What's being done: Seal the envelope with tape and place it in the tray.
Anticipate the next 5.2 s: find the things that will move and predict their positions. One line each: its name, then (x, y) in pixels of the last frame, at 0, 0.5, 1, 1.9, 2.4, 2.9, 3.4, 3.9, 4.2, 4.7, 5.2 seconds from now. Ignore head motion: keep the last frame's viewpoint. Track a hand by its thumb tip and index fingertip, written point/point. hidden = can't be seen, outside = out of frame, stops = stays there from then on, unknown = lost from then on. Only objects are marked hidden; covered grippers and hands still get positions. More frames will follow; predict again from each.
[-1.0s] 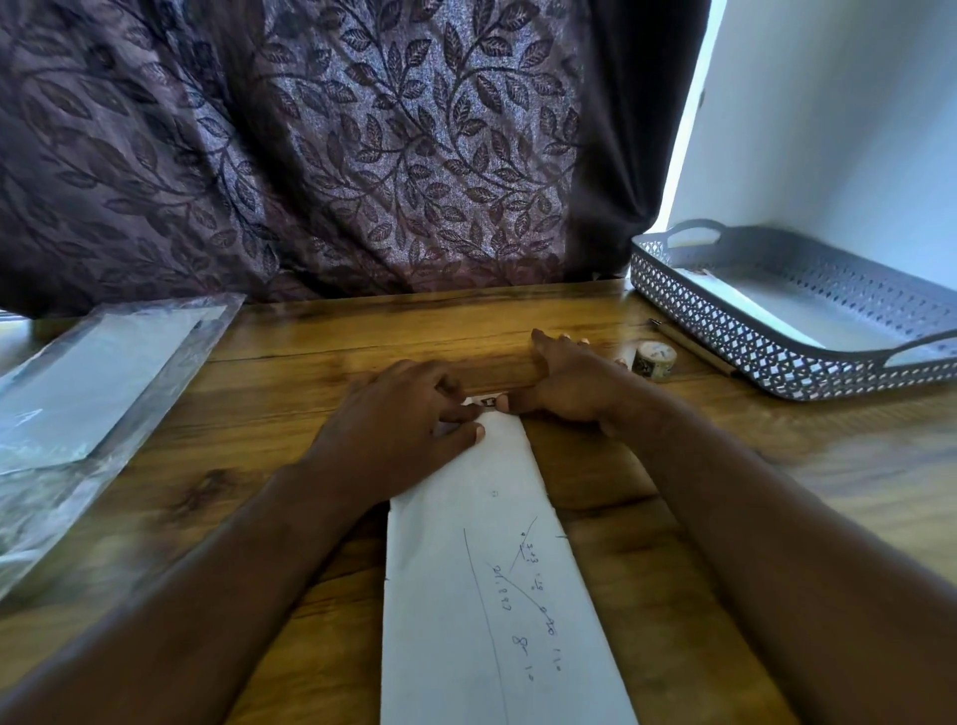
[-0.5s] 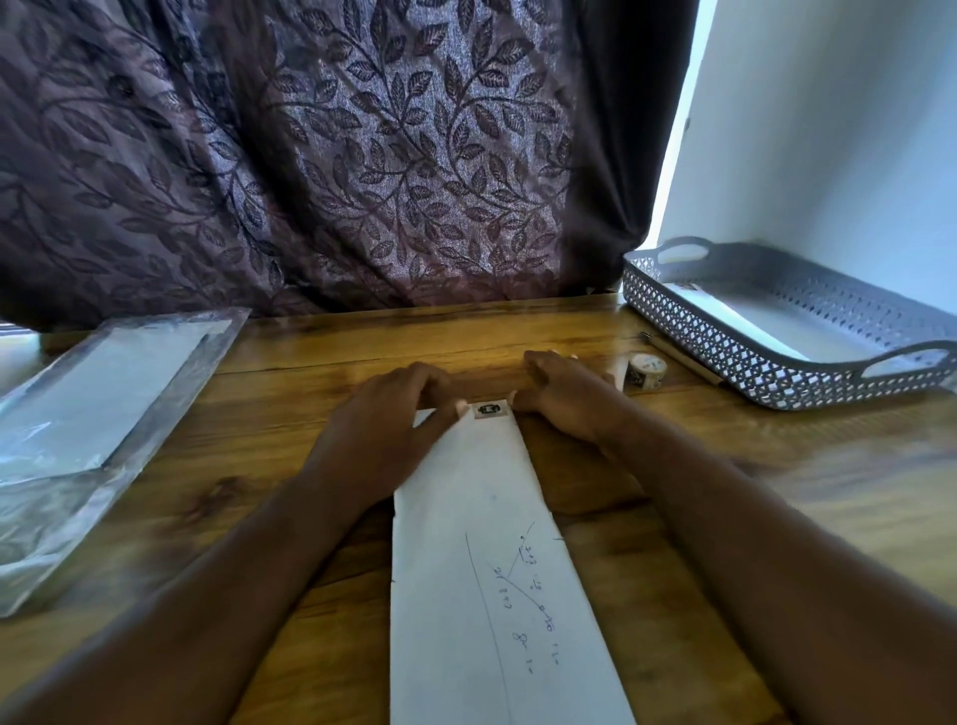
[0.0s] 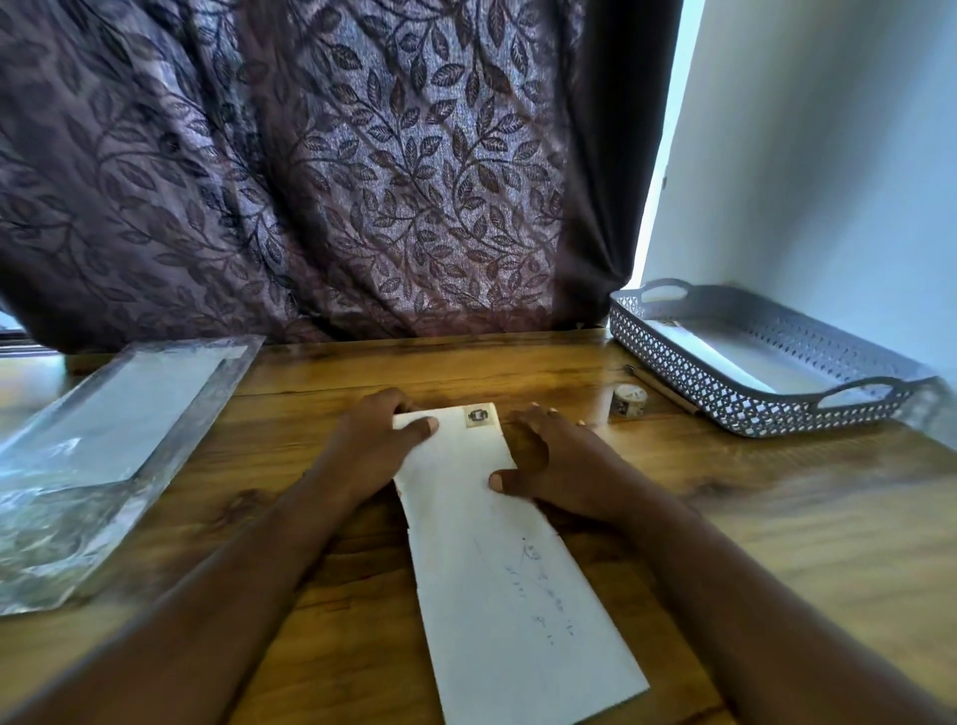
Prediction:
white envelope with handwriting: (496, 546) (466, 443) (493, 406) (742, 331) (720, 344) (726, 352) stops
small roll of patterned tape: (628, 401) (628, 401) (628, 401) (628, 401) (628, 395) (628, 395) (623, 397) (581, 368) (597, 386) (750, 442) (761, 466)
thin brown pen: (662, 389) (662, 389) (662, 389) (662, 389) (662, 389) (662, 389) (655, 373) (653, 370) (712, 394) (833, 445) (848, 437)
left hand: (434, 414)/(417, 420) (366, 357)/(389, 362) (464, 410)/(459, 391) (653, 402)/(605, 351) (649, 408)/(605, 356) (650, 411)/(610, 359) (638, 403)/(632, 373) (609, 362)/(581, 352) (625, 385)/(602, 369) (791, 472)/(772, 427) (791, 494)/(787, 441)
right hand: (485, 474)/(506, 414) (505, 439)/(504, 423) (583, 448)/(584, 445) (821, 339)/(806, 337) (794, 353)/(790, 347) (679, 409)/(670, 396) (673, 398)/(665, 380) (661, 390)/(656, 378) (661, 395)/(653, 391) (854, 463)/(848, 444) (860, 438)/(862, 422)

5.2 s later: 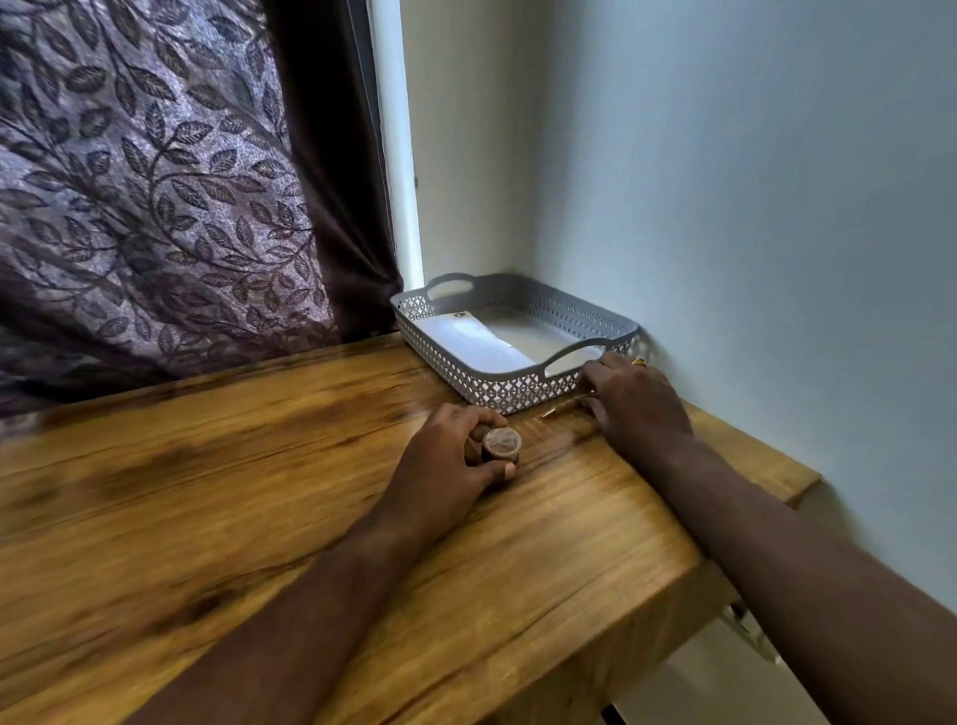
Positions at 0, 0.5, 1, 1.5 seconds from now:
small roll of patterned tape: (501, 447) (500, 448) (529, 453) (582, 406)
left hand: (514, 469)/(507, 420) (519, 466)/(506, 424) (513, 466)/(521, 416) (502, 443)/(503, 407)
right hand: (583, 401)/(583, 386) (582, 393)/(590, 389) (526, 475)/(518, 427) (567, 412)/(591, 383)

